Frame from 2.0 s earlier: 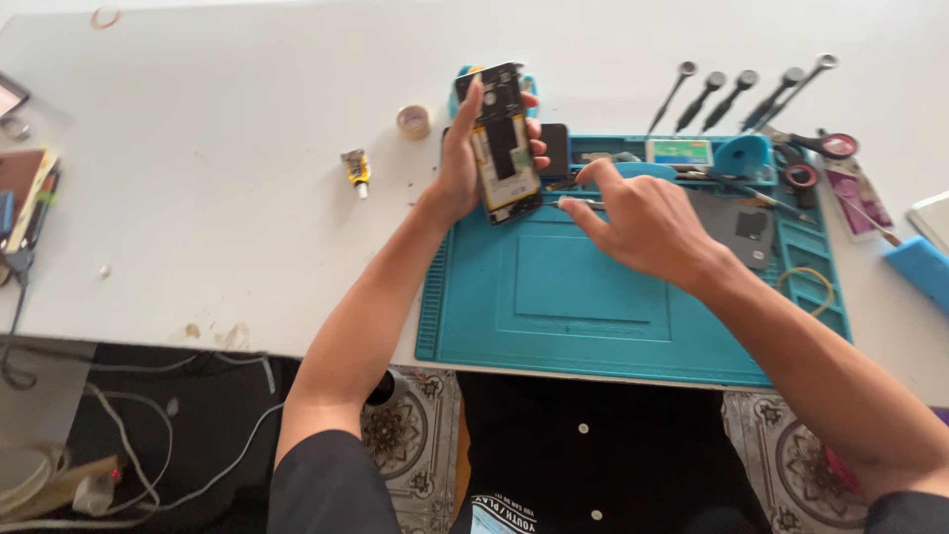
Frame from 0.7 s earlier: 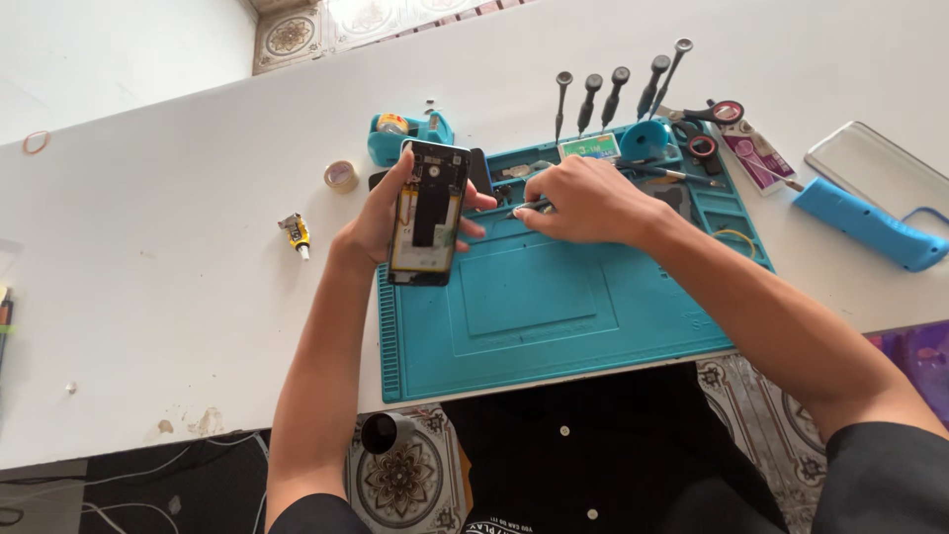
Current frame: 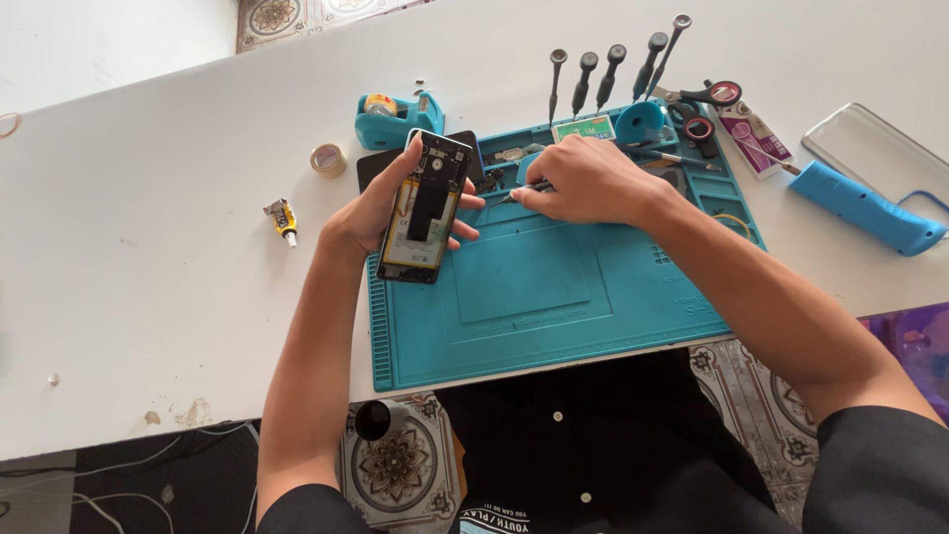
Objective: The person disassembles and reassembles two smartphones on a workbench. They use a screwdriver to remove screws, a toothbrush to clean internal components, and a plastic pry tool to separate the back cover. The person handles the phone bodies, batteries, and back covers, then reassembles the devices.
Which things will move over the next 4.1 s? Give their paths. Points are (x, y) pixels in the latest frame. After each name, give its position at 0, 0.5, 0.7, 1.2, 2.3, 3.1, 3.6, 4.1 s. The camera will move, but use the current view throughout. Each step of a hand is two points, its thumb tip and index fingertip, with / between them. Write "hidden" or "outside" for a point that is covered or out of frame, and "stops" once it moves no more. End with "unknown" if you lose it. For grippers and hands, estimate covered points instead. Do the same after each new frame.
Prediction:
opened smartphone with exposed battery: (424, 208) (407, 175) (398, 169) (411, 174) stops
black precision screwdriver: (531, 188) (531, 188) (530, 190) (525, 190) (511, 205) stops
left hand: (412, 141)/(469, 188) (375, 117)/(437, 134) (359, 113)/(417, 127) (332, 118)/(427, 132) stops
right hand: (520, 198)/(550, 203) (520, 198)/(536, 190) (519, 200)/(533, 190) (512, 205)/(526, 193) (494, 221)/(512, 210) (500, 215)/(514, 203) stops

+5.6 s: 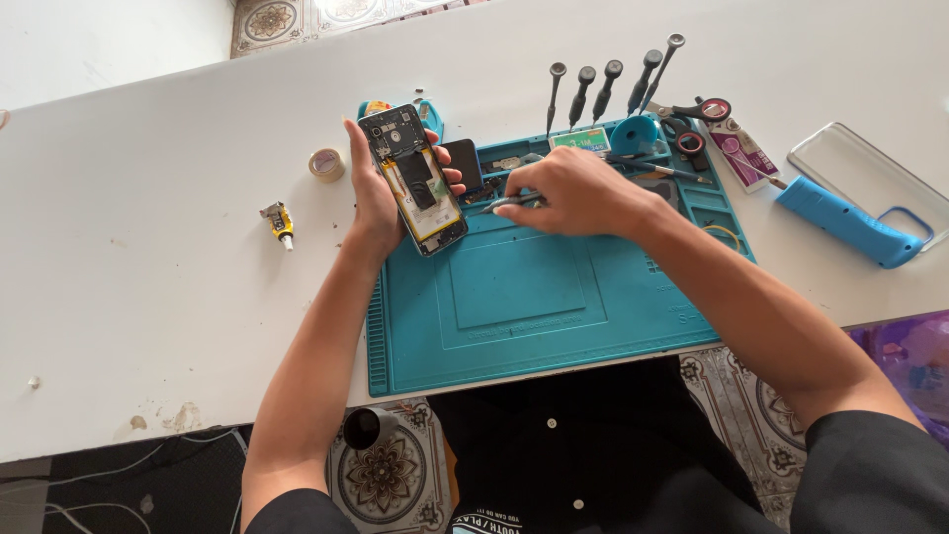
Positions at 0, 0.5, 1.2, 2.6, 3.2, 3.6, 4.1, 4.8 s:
opened smartphone with exposed battery: (412, 179) (411, 185) (434, 206) (435, 205) (410, 188) (409, 182) stops
black precision screwdriver: (517, 200) (530, 177) (539, 195) (536, 196) (519, 229) (504, 239) stops
left hand: (341, 123)/(430, 139) (340, 116)/(442, 149) (383, 127)/(476, 178) (384, 134)/(474, 175) (350, 122)/(446, 153) (338, 129)/(434, 143) (339, 132)/(434, 135) (336, 123)/(431, 131)
right hand: (504, 215)/(515, 201) (522, 189)/(537, 177) (525, 209)/(541, 202) (521, 206)/(551, 206) (511, 246)/(522, 226) (507, 253)/(506, 232) (507, 248)/(505, 227) (516, 248)/(514, 232)

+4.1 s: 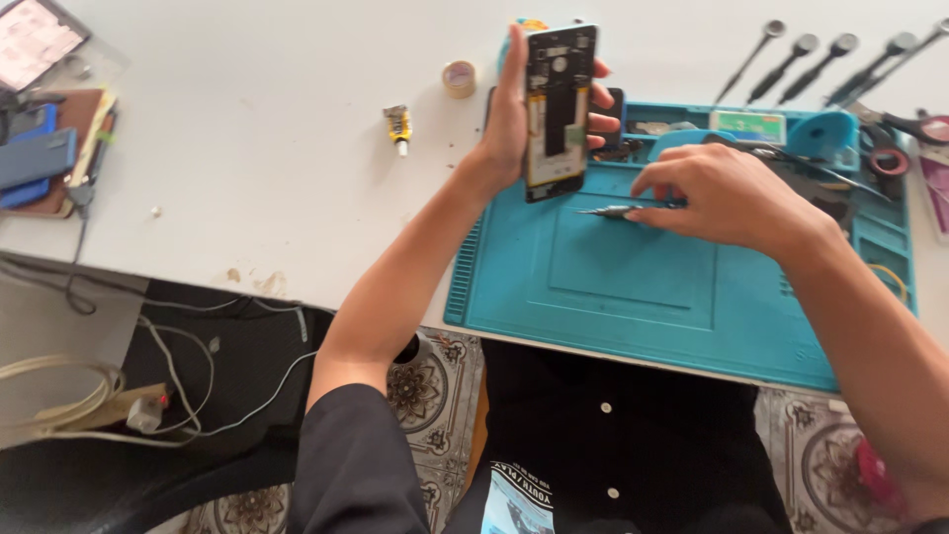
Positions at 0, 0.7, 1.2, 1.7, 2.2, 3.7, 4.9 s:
black precision screwdriver: (638, 209) (639, 213) (649, 175) (643, 179) (632, 179) (630, 183) (640, 176)
right hand: (637, 220)/(638, 197) (646, 223)/(648, 206) (648, 178)/(661, 168) (641, 183)/(655, 172) (627, 190)/(647, 176) (618, 194)/(631, 177) (613, 190)/(661, 129)

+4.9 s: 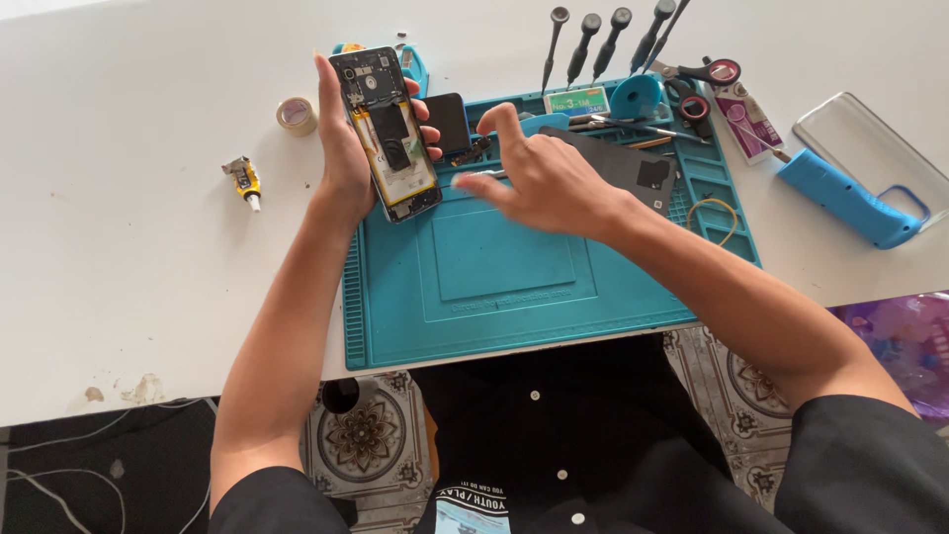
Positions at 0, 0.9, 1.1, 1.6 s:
black precision screwdriver: (488, 175) (492, 175) (499, 184) (504, 202)
right hand: (468, 195)/(493, 127) (492, 196)/(495, 145) (502, 198)/(511, 184) (490, 216)/(474, 189)

